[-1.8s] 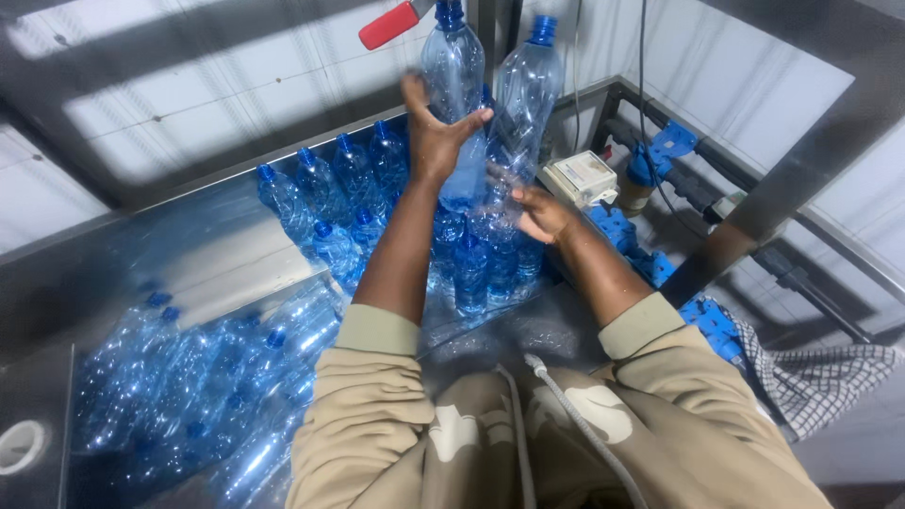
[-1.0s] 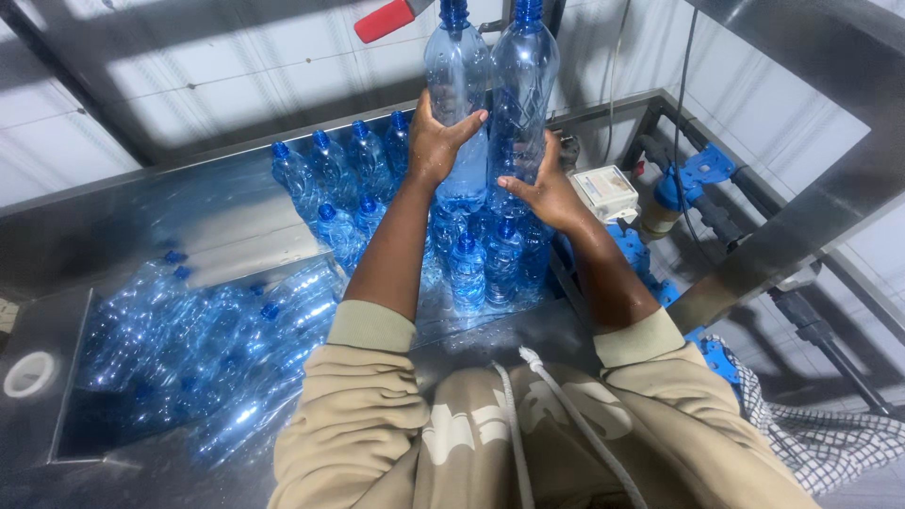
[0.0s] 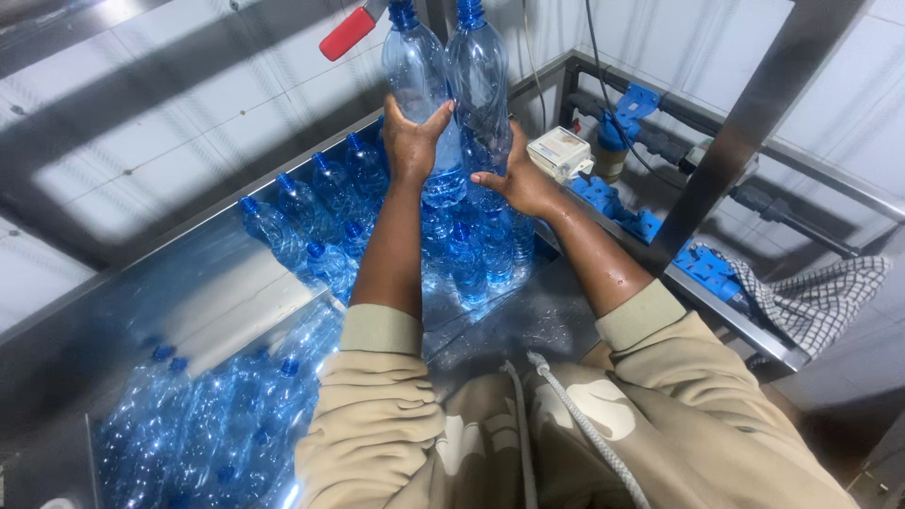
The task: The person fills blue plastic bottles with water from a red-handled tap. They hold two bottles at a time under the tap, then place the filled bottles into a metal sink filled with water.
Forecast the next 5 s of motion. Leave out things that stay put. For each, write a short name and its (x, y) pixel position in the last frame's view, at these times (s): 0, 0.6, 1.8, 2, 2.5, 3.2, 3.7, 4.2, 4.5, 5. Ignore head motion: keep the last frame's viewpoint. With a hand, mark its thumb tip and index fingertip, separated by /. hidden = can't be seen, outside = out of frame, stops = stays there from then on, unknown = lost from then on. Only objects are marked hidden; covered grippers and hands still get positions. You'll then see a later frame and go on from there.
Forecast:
blue plastic bottle: (423, 99) (423, 104) (415, 109) (414, 110) (414, 109) (412, 102) (374, 125) (374, 144) (376, 246) (414, 261)
blue plastic bottle: (482, 99) (479, 105) (470, 91) (468, 93) (471, 95) (479, 80) (448, 91) (449, 95) (426, 119) (445, 125)
left hand: (462, 91)/(383, 81) (462, 88)/(384, 76) (464, 93)/(399, 84) (466, 93)/(400, 83) (464, 97)/(402, 89) (459, 94)/(408, 85) (414, 155)/(355, 134) (416, 165)/(348, 153) (412, 253)/(367, 240) (392, 248)/(388, 239)
right hand: (463, 179)/(505, 113) (462, 181)/(503, 115) (470, 165)/(489, 97) (469, 168)/(486, 102) (477, 166)/(495, 96) (504, 136)/(514, 62) (469, 153)/(473, 76) (473, 160)/(480, 92) (431, 180)/(426, 122) (443, 184)/(461, 121)

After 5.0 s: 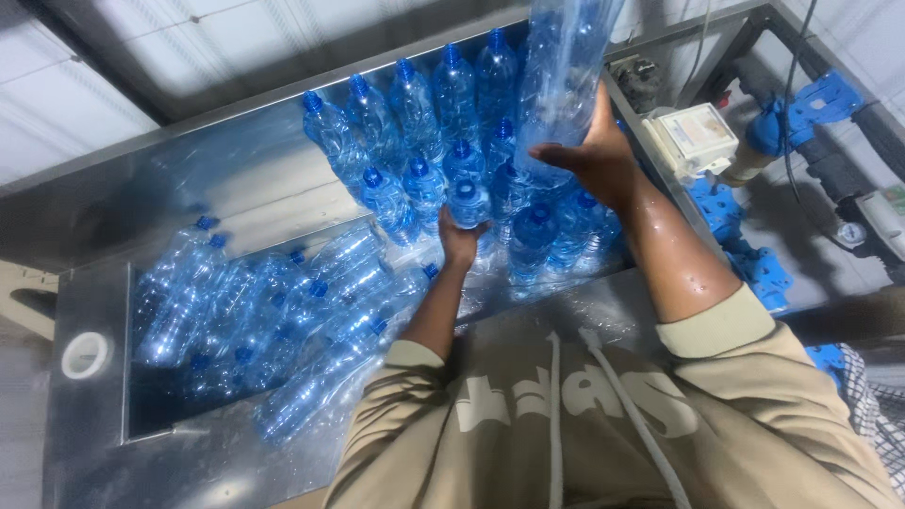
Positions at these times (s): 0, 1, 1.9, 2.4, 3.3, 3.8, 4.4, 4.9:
blue plastic bottle: (563, 78) (555, 109) (546, 39) (544, 46) (547, 44) (545, 47) stops
blue plastic bottle: (314, 385) (299, 396) (650, 104) (652, 59) (646, 59) (645, 61) (649, 67) (652, 68)
left hand: (449, 196)/(448, 179) (330, 364)/(323, 346) (606, 61)/outside (604, 50)/(543, 0) (604, 54)/outside (600, 61)/outside (609, 64)/outside (608, 61)/outside
right hand: (532, 160)/(585, 73) (519, 133)/(566, 56) (596, 171)/(561, 110) (607, 140)/(632, 68) (568, 164)/(652, 64) stops

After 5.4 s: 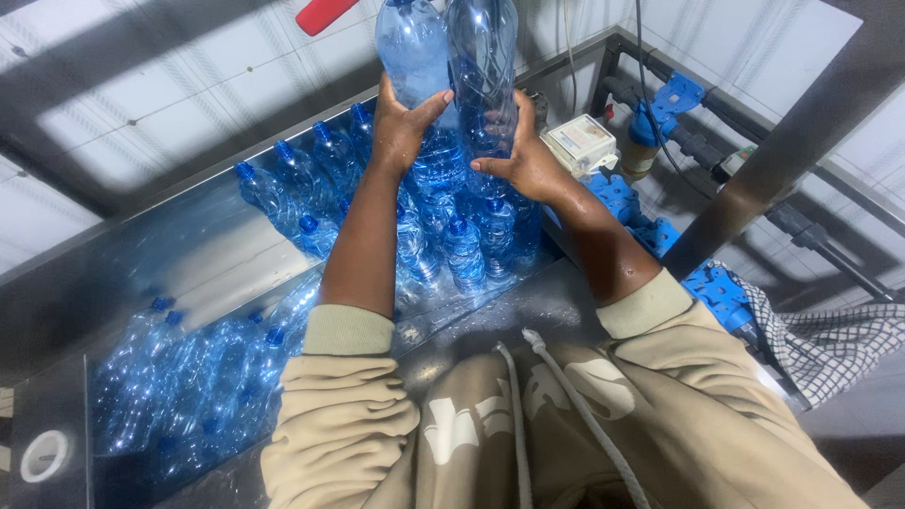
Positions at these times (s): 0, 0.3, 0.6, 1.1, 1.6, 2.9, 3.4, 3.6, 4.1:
blue plastic bottle: (423, 88) (422, 87) (422, 89) (419, 77) (384, 91) (422, 283) (429, 275) stops
blue plastic bottle: (485, 78) (484, 77) (486, 78) (491, 65) (464, 71) (445, 125) (448, 130) (444, 128) (425, 89)
blue plastic bottle: hidden hidden hidden hidden hidden (336, 355) (336, 355) (331, 353) (366, 195)
left hand: (464, 83)/(410, 45) (463, 83)/(411, 49) (464, 83)/(412, 46) (460, 80)/(412, 48) (424, 129)/(368, 96) (408, 264)/(409, 249) (445, 305)/(399, 259) (382, 328)/(360, 284) (398, 198)/(344, 155)
right hand: (463, 166)/(509, 84) (463, 166)/(510, 85) (463, 166)/(508, 84) (481, 147)/(523, 61) (481, 134)/(495, 47) (424, 168)/(450, 98) (425, 168)/(443, 116) (418, 168)/(442, 114) (409, 182)/(431, 118)

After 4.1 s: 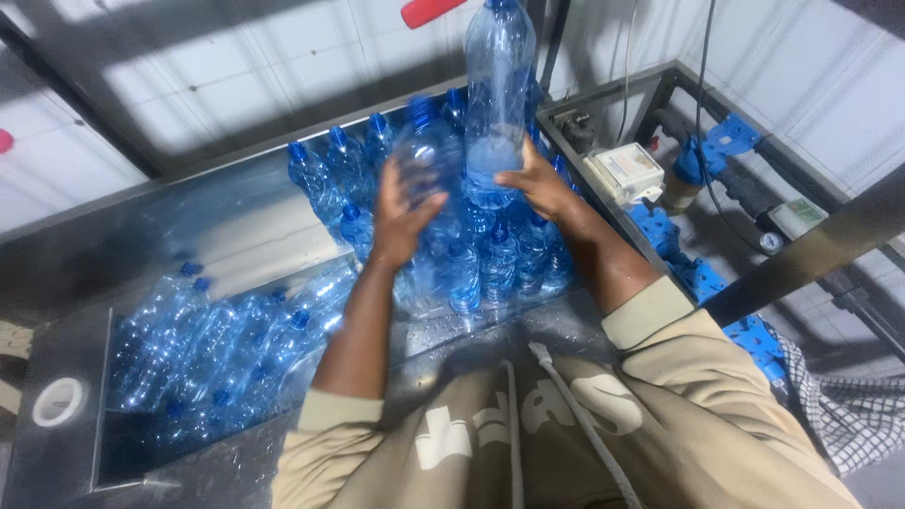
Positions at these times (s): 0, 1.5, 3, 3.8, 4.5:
blue plastic bottle: (427, 191) (570, 93) stops
left hand: (453, 199)/(405, 149) (539, 87)/(483, 53) (546, 94)/(470, 42) (546, 95)/(476, 44) (546, 96)/(479, 44)
right hand: (468, 184)/(495, 125) (545, 150)/(572, 93) (527, 168)/(579, 100) stops

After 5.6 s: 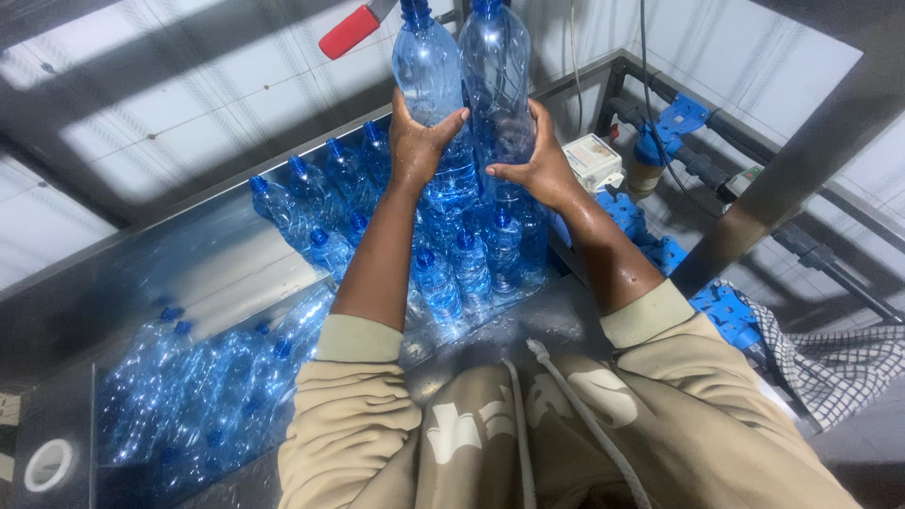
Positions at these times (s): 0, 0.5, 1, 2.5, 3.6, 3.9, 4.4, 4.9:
blue plastic bottle: (431, 102) (398, 110) (401, 97) (373, 279) (373, 279) (373, 279) hidden hidden
blue plastic bottle: (498, 95) (478, 96) (482, 97) (472, 146) (451, 100) (437, 123) (447, 119) (440, 116)
blue plastic bottle: (254, 396) (254, 396) (254, 396) (254, 396) (410, 189) (492, 142) (502, 126) (496, 104)
left hand: (480, 102)/(410, 60) (431, 148)/(371, 103) (430, 135)/(370, 91) (302, 351)/(319, 405) (476, 245)/(405, 175) (492, 153)/(405, 97) (491, 103)/(442, 71) (482, 105)/(422, 72)
right hand: (477, 174)/(522, 90) (489, 156)/(510, 74) (489, 163)/(514, 89) (453, 178)/(494, 116) (465, 194)/(441, 127) (513, 162)/(461, 134) (506, 163)/(490, 132) (494, 139)/(520, 97)

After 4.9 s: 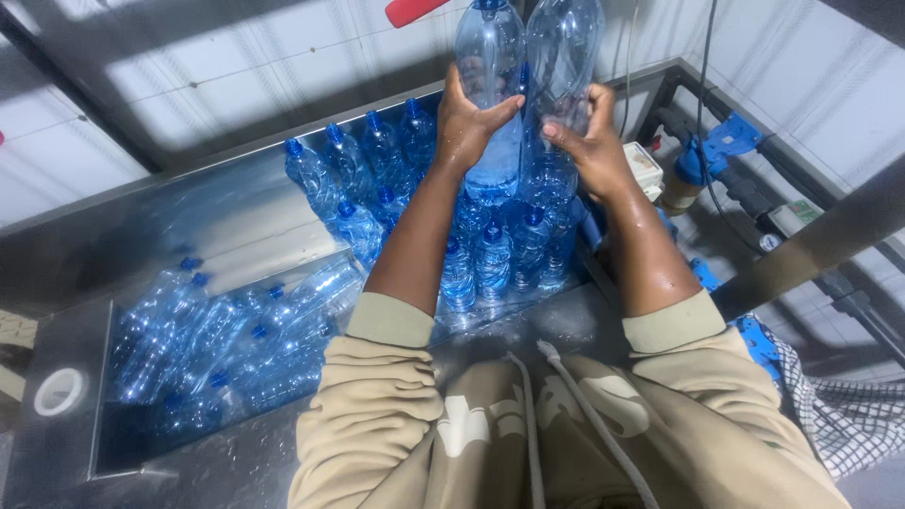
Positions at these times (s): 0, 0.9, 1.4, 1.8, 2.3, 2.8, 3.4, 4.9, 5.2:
blue plastic bottle: (491, 96) (488, 87) (489, 88) (489, 88) (490, 90) (489, 90) (489, 83) (403, 141) (343, 238)
blue plastic bottle: (560, 88) (562, 85) (564, 87) (564, 85) (564, 91) (563, 91) (570, 79) (518, 91) (485, 111)
left hand: (537, 90)/(478, 48) (535, 93)/(469, 46) (538, 92)/(471, 42) (539, 91)/(471, 44) (542, 91)/(467, 39) (540, 93)/(476, 49) (534, 93)/(474, 53) (437, 180)/(374, 139) (381, 258)/(327, 224)
right hand: (542, 127)/(575, 88) (530, 166)/(583, 91) (525, 166)/(585, 82) (525, 166)/(585, 83) (523, 171)/(583, 82) (524, 168)/(585, 89) (548, 150)/(597, 71) (490, 163)/(542, 76) (465, 150)/(510, 90)

